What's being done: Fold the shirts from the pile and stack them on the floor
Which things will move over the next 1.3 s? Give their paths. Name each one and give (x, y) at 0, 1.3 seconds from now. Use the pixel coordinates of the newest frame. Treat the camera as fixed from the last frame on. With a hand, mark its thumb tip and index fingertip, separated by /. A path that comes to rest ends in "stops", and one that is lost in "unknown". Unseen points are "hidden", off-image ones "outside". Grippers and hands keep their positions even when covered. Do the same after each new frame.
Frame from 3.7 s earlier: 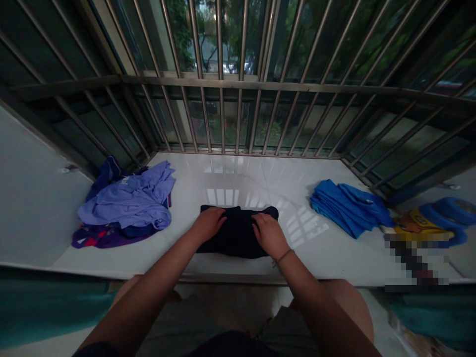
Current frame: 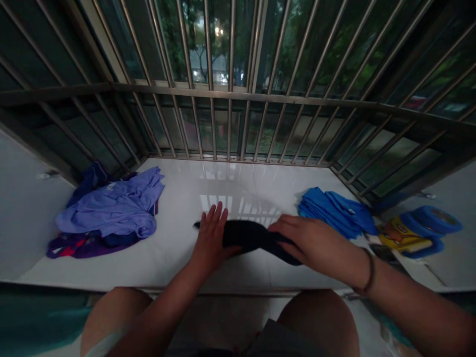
dark navy shirt: (249, 236) (217, 234)
left hand: (235, 246)/(228, 217) (196, 275)/(207, 267)
right hand: (282, 239)/(268, 232) (219, 257)/(203, 254)

